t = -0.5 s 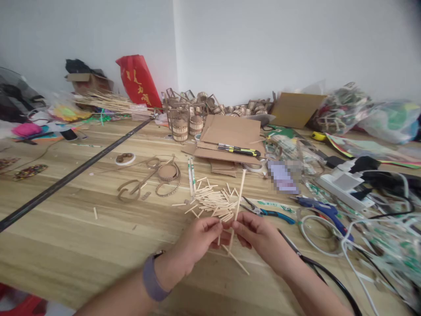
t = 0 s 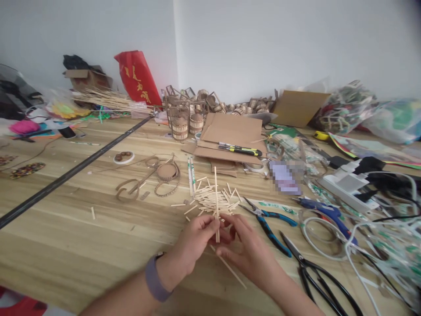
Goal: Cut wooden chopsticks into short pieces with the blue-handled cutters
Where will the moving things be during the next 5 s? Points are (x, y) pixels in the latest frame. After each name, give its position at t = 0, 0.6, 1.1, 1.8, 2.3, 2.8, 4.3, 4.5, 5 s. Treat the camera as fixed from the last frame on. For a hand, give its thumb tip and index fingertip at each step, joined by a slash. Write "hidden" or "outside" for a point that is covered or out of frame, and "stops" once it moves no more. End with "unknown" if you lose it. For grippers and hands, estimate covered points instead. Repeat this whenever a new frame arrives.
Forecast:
blue-handled cutting pliers: (266, 220) (266, 220) (275, 214) (248, 232) (230, 237) (230, 237) (232, 239) (234, 239) (236, 239)
wooden chopstick: (217, 205) (212, 198) (213, 199) (218, 201) (225, 212) (226, 215) (231, 221) (233, 221) (236, 221)
left hand: (227, 219)/(226, 231) (222, 217)/(221, 227) (222, 218)/(221, 229) (223, 220)/(217, 231) (226, 230)/(223, 240) (227, 234)/(227, 247) (229, 240)/(231, 258) (230, 240)/(233, 263) (233, 243)/(224, 263)
right hand: (218, 242)/(218, 218) (266, 235)/(268, 208) (280, 223)/(276, 210) (258, 235)/(249, 244) (247, 243)/(243, 257) (245, 245)/(231, 249) (247, 264)/(226, 247) (247, 263)/(230, 255) (246, 263)/(226, 247)

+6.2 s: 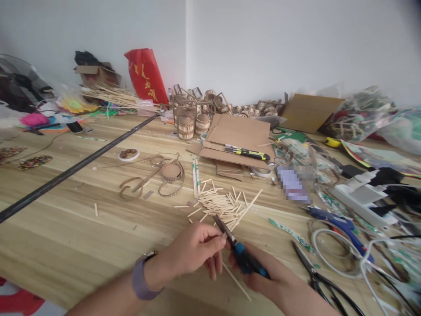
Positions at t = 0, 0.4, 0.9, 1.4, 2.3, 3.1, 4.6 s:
blue-handled cutting pliers: (240, 251) (240, 252) (240, 252) (241, 249) (259, 241) (253, 236) (253, 251)
wooden chopstick: (237, 223) (238, 224) (239, 224) (241, 220) (246, 228) (245, 238) (222, 212)
left hand: (233, 238)/(222, 258) (232, 237)/(227, 259) (233, 238)/(227, 259) (233, 237)/(225, 257) (226, 242)/(224, 259) (226, 220)/(222, 237) (224, 223)/(222, 234)
right hand: (243, 275)/(226, 249) (242, 277)/(225, 257) (243, 281)/(225, 253) (241, 267)/(228, 258) (249, 240)/(246, 231) (242, 239)/(242, 241) (246, 253)/(242, 260)

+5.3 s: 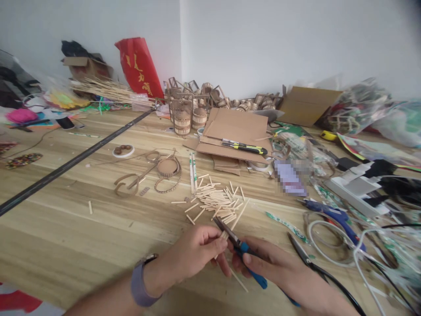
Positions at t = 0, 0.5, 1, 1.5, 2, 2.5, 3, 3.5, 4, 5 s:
blue-handled cutting pliers: (244, 250) (243, 251) (244, 251) (242, 251) (239, 249) (239, 249) (238, 248) (241, 244) (253, 236) (249, 235)
wooden chopstick: (233, 226) (233, 229) (235, 228) (236, 229) (234, 226) (234, 226) (234, 224) (232, 215) (234, 237) (229, 243)
left hand: (236, 240)/(233, 258) (237, 241)/(231, 259) (238, 240)/(232, 259) (236, 240)/(229, 262) (229, 233)/(225, 248) (227, 229)/(226, 249) (227, 229)/(225, 248) (220, 222)/(217, 241) (225, 240)/(221, 256) (231, 232)/(226, 249)
right hand: (239, 252)/(230, 263) (232, 263)/(231, 265) (235, 266)/(235, 265) (234, 267)/(232, 264) (231, 260)/(229, 261) (233, 262)/(224, 253) (232, 262)/(229, 261) (234, 256)/(232, 253) (240, 235)/(239, 230) (235, 238)/(234, 242)

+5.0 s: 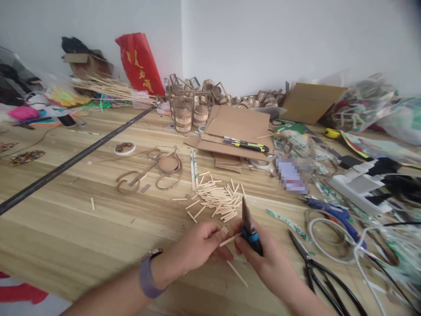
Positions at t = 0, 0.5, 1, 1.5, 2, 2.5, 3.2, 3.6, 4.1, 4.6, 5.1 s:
blue-handled cutting pliers: (250, 232) (239, 243) (246, 239) (233, 235) (256, 245) (248, 253) stops
wooden chopstick: (230, 240) (226, 241) (222, 230) (218, 224) (217, 218) (231, 235) (233, 236) stops
left hand: (233, 228)/(227, 245) (236, 240)/(234, 253) (234, 226)/(229, 242) (236, 230)/(237, 238) (224, 220)/(221, 232) (235, 239)/(233, 257) (238, 240)/(235, 260) (238, 241)/(235, 261) (238, 240)/(235, 261) (234, 236)/(230, 256) (238, 233)/(234, 254)
right hand: (237, 235)/(235, 238) (233, 248)/(230, 238) (230, 243)/(235, 217) (226, 241)/(229, 216) (244, 249)/(242, 254) (232, 257)/(235, 267) (232, 262)/(231, 269) (239, 266)/(233, 270) (236, 259)/(231, 268) (232, 259)/(228, 269) (238, 260)/(237, 272)

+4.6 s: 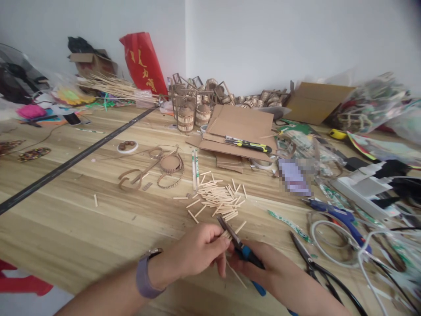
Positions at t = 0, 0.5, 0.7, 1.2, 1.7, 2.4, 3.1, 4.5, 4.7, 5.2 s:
blue-handled cutting pliers: (245, 252) (247, 253) (247, 253) (245, 251) (259, 235) (253, 234) (245, 240) (224, 256) (224, 262) (225, 266)
wooden chopstick: (234, 235) (236, 236) (236, 236) (235, 235) (231, 233) (234, 235) (226, 242) hidden hidden hidden
wooden chopstick: (230, 267) (230, 267) (230, 267) (230, 267) (230, 267) (230, 267) (230, 267) (207, 235) (205, 245) (198, 264)
left hand: (234, 236)/(230, 256) (238, 233)/(234, 254) (238, 233)/(233, 254) (236, 234)/(232, 254) (229, 235)/(223, 250) (229, 232)/(224, 249) (237, 244)/(233, 259) (190, 188)/(191, 197) (189, 186)/(190, 195) (204, 197)/(203, 203)
right hand: (232, 259)/(228, 268) (237, 260)/(237, 272) (239, 262)/(235, 270) (235, 257)/(233, 261) (249, 233)/(242, 221) (238, 231)/(243, 241) (235, 249)/(232, 234) (247, 263)/(232, 262) (241, 261)/(231, 266) (234, 259)/(228, 267)

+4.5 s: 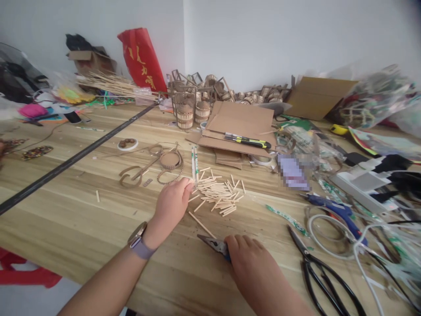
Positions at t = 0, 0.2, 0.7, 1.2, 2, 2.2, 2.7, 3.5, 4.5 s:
blue-handled cutting pliers: (222, 248) (222, 254) (223, 258) (264, 234) (250, 229) (249, 228) (241, 230) (244, 230) (240, 219)
wooden chopstick: (205, 229) (204, 238) (197, 256) (244, 202) (237, 210) (212, 195) (211, 190) (212, 191) (207, 180)
left hand: (189, 183)/(190, 192) (188, 182)/(188, 191) (202, 193)/(201, 198) (201, 187)/(206, 183) (246, 238)/(241, 258) (227, 212)/(227, 226) (228, 215)/(231, 227) (230, 216)/(237, 219) (220, 203)/(219, 215)
right hand: (244, 255)/(229, 254) (239, 253)/(229, 258) (232, 252)/(226, 258) (253, 236)/(254, 240) (232, 227)/(236, 231) (228, 231)/(235, 221) (225, 233)/(231, 223) (223, 227)/(230, 233) (223, 235)/(226, 222)

